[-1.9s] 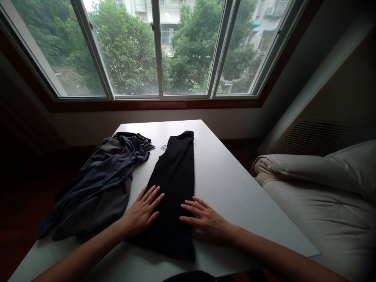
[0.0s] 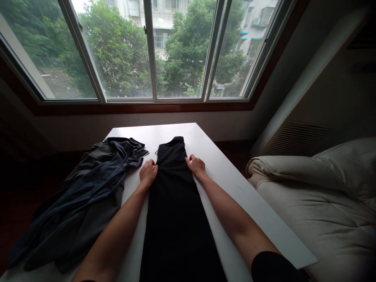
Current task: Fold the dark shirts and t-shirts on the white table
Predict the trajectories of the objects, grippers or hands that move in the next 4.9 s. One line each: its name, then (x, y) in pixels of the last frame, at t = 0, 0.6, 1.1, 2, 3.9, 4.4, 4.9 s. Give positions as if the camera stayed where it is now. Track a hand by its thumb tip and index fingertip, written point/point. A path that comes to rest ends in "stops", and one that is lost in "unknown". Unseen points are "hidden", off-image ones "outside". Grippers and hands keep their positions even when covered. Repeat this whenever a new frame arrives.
black t-shirt: (175, 204) (178, 204) (177, 203) (177, 206) (175, 205) (174, 207) (173, 221)
left hand: (157, 165)/(155, 166) (164, 168)/(163, 163) (163, 166)/(164, 161) (175, 182)/(176, 171) (156, 262)/(164, 255) (149, 260)/(166, 262) (140, 224)/(147, 231)
right hand: (187, 158)/(190, 161) (190, 159)/(189, 160) (184, 159)/(182, 158) (179, 167)/(179, 160) (209, 270)/(191, 258) (206, 256)/(198, 264) (204, 202)/(199, 208)

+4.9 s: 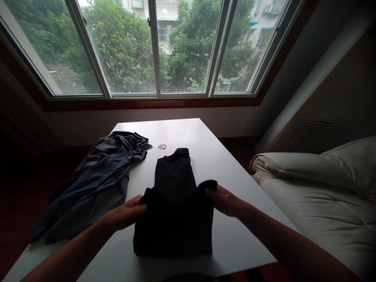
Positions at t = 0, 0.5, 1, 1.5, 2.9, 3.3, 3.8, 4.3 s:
black t-shirt: (175, 205) (174, 182) (174, 180) (173, 180) (180, 178) (182, 178) (177, 178) (181, 171)
left hand: (145, 206)/(152, 214) (165, 150)/(166, 153) (162, 150)/(162, 151) (161, 155)/(164, 153) (176, 166)/(173, 157) (177, 168)/(175, 160) (172, 166)/(172, 158) (181, 172)/(180, 162)
right hand: (205, 189)/(200, 196) (187, 149)/(187, 153) (187, 148)/(189, 152) (189, 152)/(189, 151) (176, 160)/(175, 149) (181, 158)/(178, 153) (178, 173)/(177, 165) (184, 165)/(182, 158)

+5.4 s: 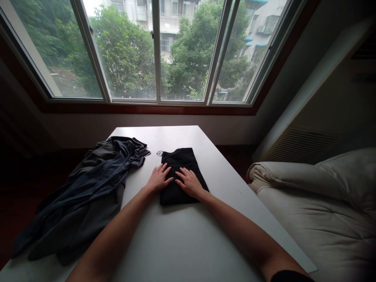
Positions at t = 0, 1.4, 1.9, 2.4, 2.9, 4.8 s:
black t-shirt: (182, 176) (195, 161) (203, 155) (204, 156) (203, 150) (206, 149)
navy polo shirt with white trim: (86, 188) (86, 188) (86, 188) (86, 188) (86, 188) (139, 185)
left hand: (172, 178)/(171, 168) (170, 175)/(169, 168) (169, 176)/(169, 170) (169, 176)/(169, 170) (169, 176)/(169, 170) (142, 169)/(142, 156)
right hand: (176, 181)/(176, 173) (194, 162)/(192, 157) (204, 155)/(203, 152) (198, 163)/(202, 158) (200, 157)/(202, 153) (177, 174)/(177, 173)

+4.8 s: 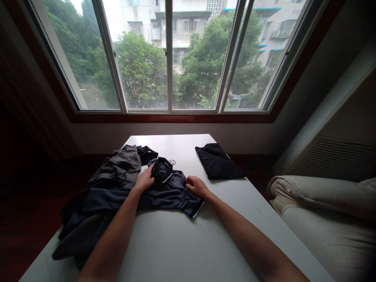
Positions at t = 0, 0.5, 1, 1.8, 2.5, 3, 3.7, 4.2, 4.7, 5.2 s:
navy polo shirt with white trim: (150, 194) (152, 195) (154, 195) (157, 199) (166, 193) (163, 183) (182, 183) (161, 192) (178, 213) (178, 215)
left hand: (153, 178)/(153, 165) (156, 180)/(159, 177) (157, 179)/(160, 179) (155, 182)/(158, 175) (155, 158)/(156, 157) (144, 133)/(141, 132) (127, 162)/(123, 164) (94, 88)/(94, 83) (152, 166)/(150, 163) (164, 176)/(160, 169)
right hand: (188, 185)/(187, 185) (195, 176)/(195, 176) (189, 178)/(188, 173) (190, 176)/(187, 167) (195, 167)/(195, 167) (223, 132)/(225, 131) (265, 138)/(266, 136) (306, 79)/(292, 92) (202, 157)/(202, 154) (185, 176)/(187, 168)

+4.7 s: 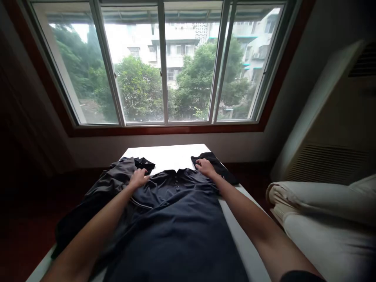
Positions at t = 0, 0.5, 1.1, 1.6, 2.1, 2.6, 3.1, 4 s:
left hand: (149, 177)/(147, 174) (161, 186)/(157, 180) (156, 189)/(154, 182) (160, 168)/(161, 168) (163, 180)/(165, 174) (162, 174)/(160, 173) (161, 168)/(162, 167) (165, 169)/(164, 165)
right hand: (197, 165)/(197, 163) (182, 185)/(183, 178) (182, 185)/(183, 179) (187, 166)/(188, 165) (184, 175)/(185, 171) (186, 169)/(184, 167) (182, 168)/(183, 169) (182, 165)/(181, 163)

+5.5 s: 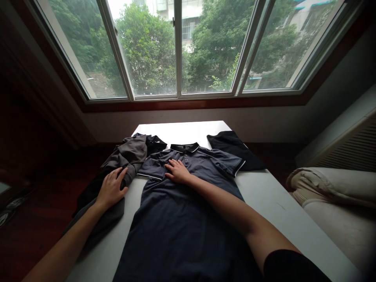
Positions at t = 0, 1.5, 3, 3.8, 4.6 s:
navy polo shirt with white trim: (185, 208) (191, 215) (192, 207) (192, 220) (192, 222)
left hand: (125, 185)/(129, 168) (174, 163)/(173, 158) (180, 174)/(180, 166) (170, 244)/(177, 216) (170, 246)/(178, 219)
right hand: (166, 175)/(165, 165) (198, 163)/(197, 159) (201, 177)/(198, 168) (223, 235)/(214, 213) (237, 189)/(232, 182)

